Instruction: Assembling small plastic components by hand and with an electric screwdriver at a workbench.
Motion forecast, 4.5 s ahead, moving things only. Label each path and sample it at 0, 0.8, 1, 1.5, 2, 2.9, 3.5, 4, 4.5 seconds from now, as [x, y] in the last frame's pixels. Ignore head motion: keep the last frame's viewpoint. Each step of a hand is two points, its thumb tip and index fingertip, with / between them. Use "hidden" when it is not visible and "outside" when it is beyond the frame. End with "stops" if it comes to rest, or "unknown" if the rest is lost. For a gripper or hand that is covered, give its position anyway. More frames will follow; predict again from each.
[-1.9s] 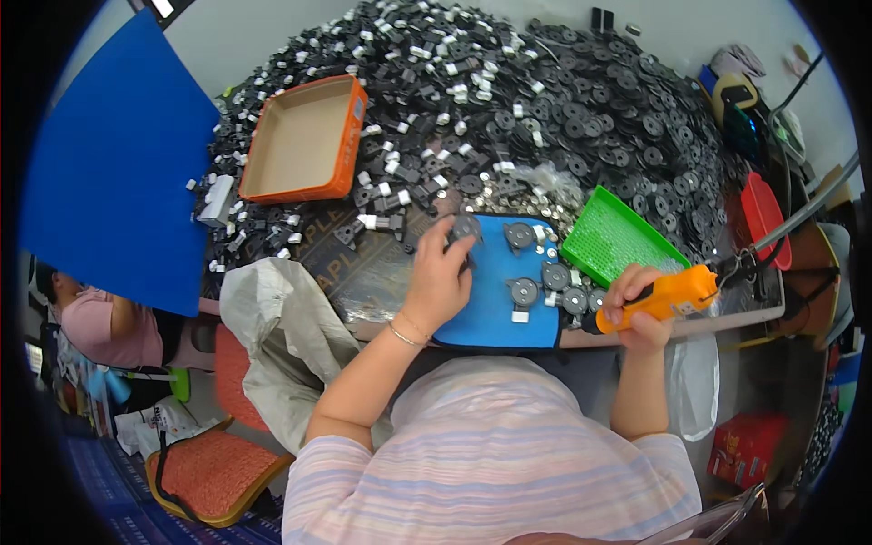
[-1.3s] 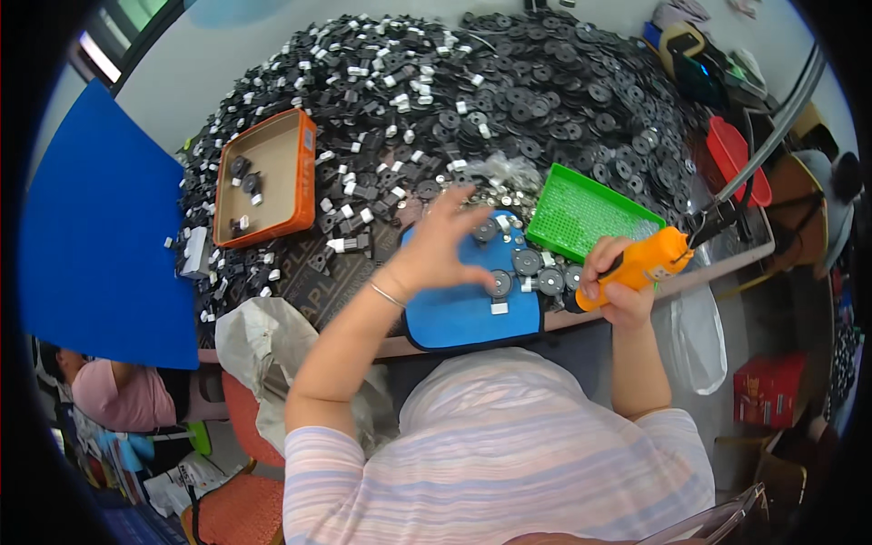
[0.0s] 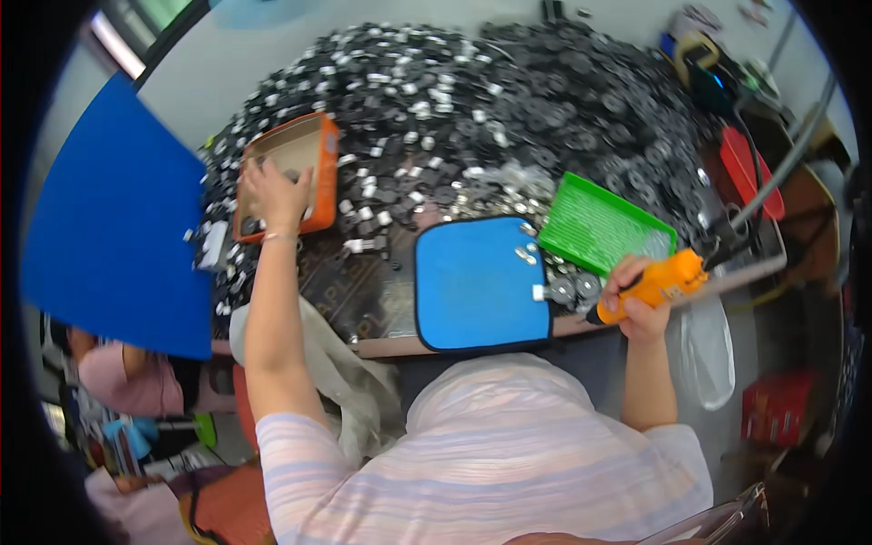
orange electric screwdriver: [651, 286] [679, 301] [673, 294] [666, 288] [669, 280] [659, 224] stops
bunch of three assembled disc brackets: [272, 188] [273, 209] stops
pair of assembled disc brackets: [574, 289] [591, 291] [458, 195] [271, 173] stops
black bracket with white tip: hidden hidden hidden hidden hidden hidden hidden [487, 273] [473, 304]
left hand: [310, 169]/[276, 157] [574, 308]/[584, 283] [453, 215]/[450, 190] [407, 211]/[402, 163] [425, 208]/[419, 163] [404, 199]/[411, 169] [404, 205]/[407, 177] [477, 282]/[499, 243] [457, 317]/[451, 276]
right hand: [624, 306]/[623, 280] [644, 316]/[650, 294] [645, 311]/[647, 288] [631, 303]/[639, 280] [639, 288]/[647, 267] [616, 544]/outside outside [513, 286]/[519, 256] [503, 293]/[494, 262]

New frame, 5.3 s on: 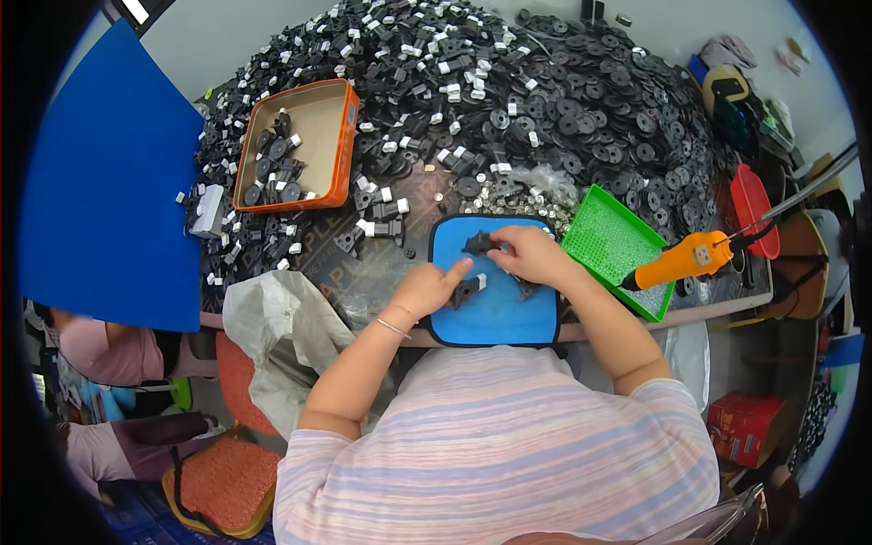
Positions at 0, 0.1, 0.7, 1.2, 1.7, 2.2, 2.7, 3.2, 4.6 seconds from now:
black bracket with white tip: [525, 285] [525, 285] [525, 285] [525, 285] [525, 285] [521, 272] [516, 264] stops
black bracket with white tip: [467, 289] [488, 288] stops
black bracket with white tip: hidden hidden hidden [436, 182] [521, 311] stops
black bracket with white tip: hidden hidden hidden [379, 235] [451, 255] stops
black bracket with white tip: hidden hidden hidden hidden [424, 308] [401, 284] [482, 316] [495, 284] [473, 321]
left hand: [467, 261]/[443, 297] [479, 269]/[442, 295] [395, 254]/[363, 213] [373, 249]/[371, 236] [433, 265]/[434, 286] [413, 247]/[408, 272] [460, 267]/[485, 306] [467, 318]/[476, 302] [482, 324]/[487, 298]
right hand: [492, 260]/[489, 243] [492, 252]/[490, 242] [447, 235]/[438, 221] [456, 199]/[450, 187] [531, 325]/[534, 310] [529, 298]/[535, 273] [503, 325]/[486, 298] [521, 299]/[518, 290] [548, 261]/[549, 258]

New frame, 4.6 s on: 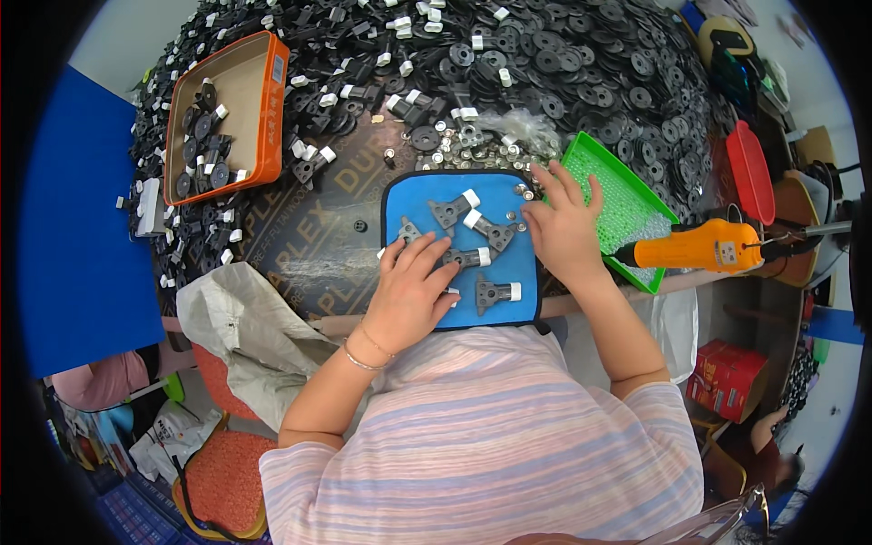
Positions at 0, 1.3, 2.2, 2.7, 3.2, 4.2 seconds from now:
right hand: [526, 222]/[527, 217] [505, 239]/[506, 233] [511, 211]/[512, 207] [459, 211]/[466, 208] [531, 224]/[527, 219] [430, 248]/[414, 238]

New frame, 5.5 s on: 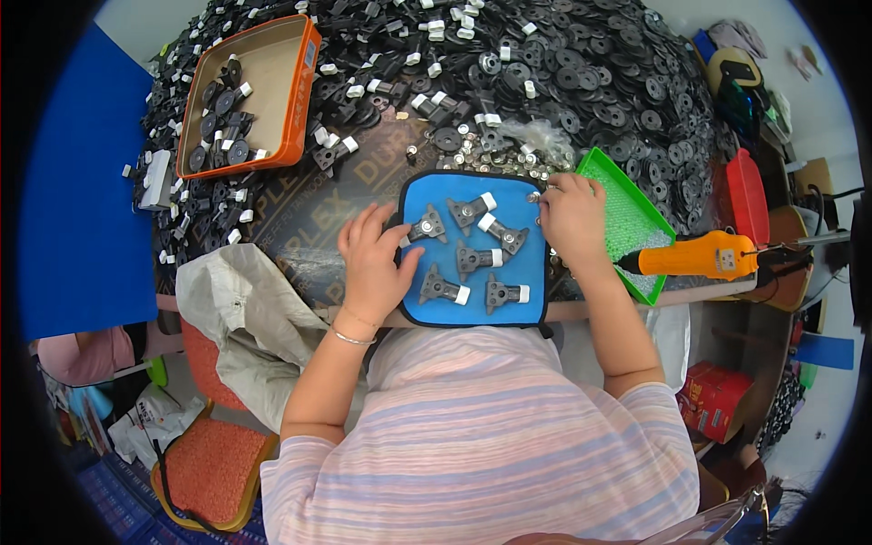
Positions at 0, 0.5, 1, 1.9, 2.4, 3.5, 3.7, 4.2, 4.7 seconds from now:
small silver metal cap: hidden [521, 211] [510, 207] [469, 258] stops
small silver metal cap: hidden hidden hidden hidden [521, 210] [434, 284] [433, 284] [429, 278] [429, 278]
left hand: [416, 253]/[407, 230] [416, 269]/[408, 248] unknown
right hand: [546, 204]/[546, 201] [540, 209]/[535, 203] [515, 214]/[512, 208] [487, 272]/[481, 267] [530, 220]/[523, 214] [445, 285]/[443, 280] [444, 282]/[444, 277] [526, 214]/[524, 207] [528, 257]/[526, 254]

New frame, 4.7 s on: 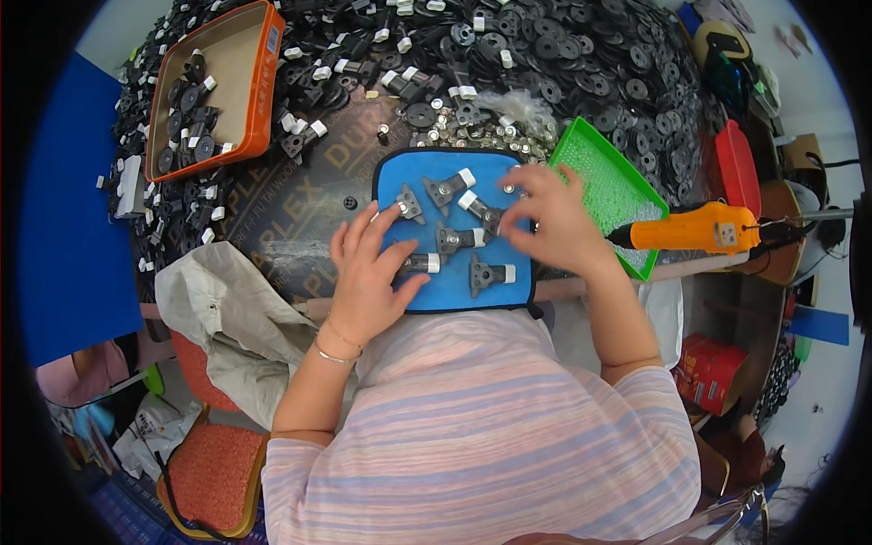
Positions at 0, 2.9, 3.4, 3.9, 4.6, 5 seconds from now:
black plastic disc: [420, 116] [420, 116] [420, 116] [420, 116] [440, 156] [454, 186]
small silver metal cap: [501, 230] [489, 280] stops
left hand: [421, 279]/[413, 248] [427, 278]/[422, 251] [429, 275]/[423, 246] [380, 196]/[369, 171] [438, 154]/[441, 146] [432, 205]/[440, 197]
right hand: [514, 235]/[511, 231] [504, 281]/[497, 276] [511, 298]/[509, 296] [527, 273]/[528, 269] [532, 259]/[535, 257] [498, 226]/[500, 202]

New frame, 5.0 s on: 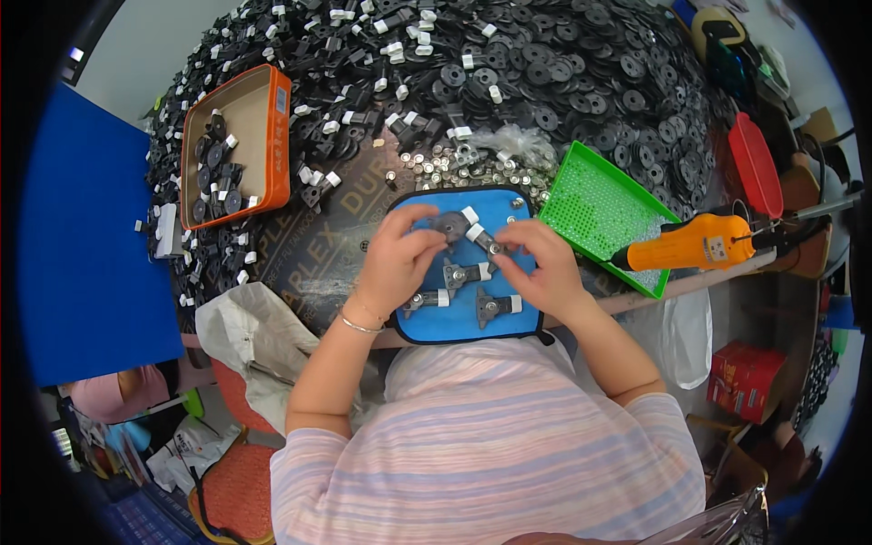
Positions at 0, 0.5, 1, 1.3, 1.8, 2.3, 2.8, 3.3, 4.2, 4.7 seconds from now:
black plastic disc: hidden hidden hidden hidden hidden [538, 110] [457, 262] [455, 278] stops
left hand: [436, 244]/[442, 236] [432, 249]/[438, 234] [437, 215]/[435, 201] [444, 245]/[426, 208] [455, 247]/[442, 215] [443, 252]/[422, 214] [431, 284]/[419, 247] [456, 302]/[450, 263] [463, 300]/[447, 268] [454, 288]/[437, 257]
right hand: [500, 259]/[497, 236] [466, 232]/[465, 222] [448, 213]/[456, 206] [459, 217]/[467, 212] [462, 205]/[468, 196] [526, 118]/[542, 111] [482, 269]/[474, 268] [482, 283]/[476, 282] [562, 129]/[576, 118] [566, 123]/[581, 119]

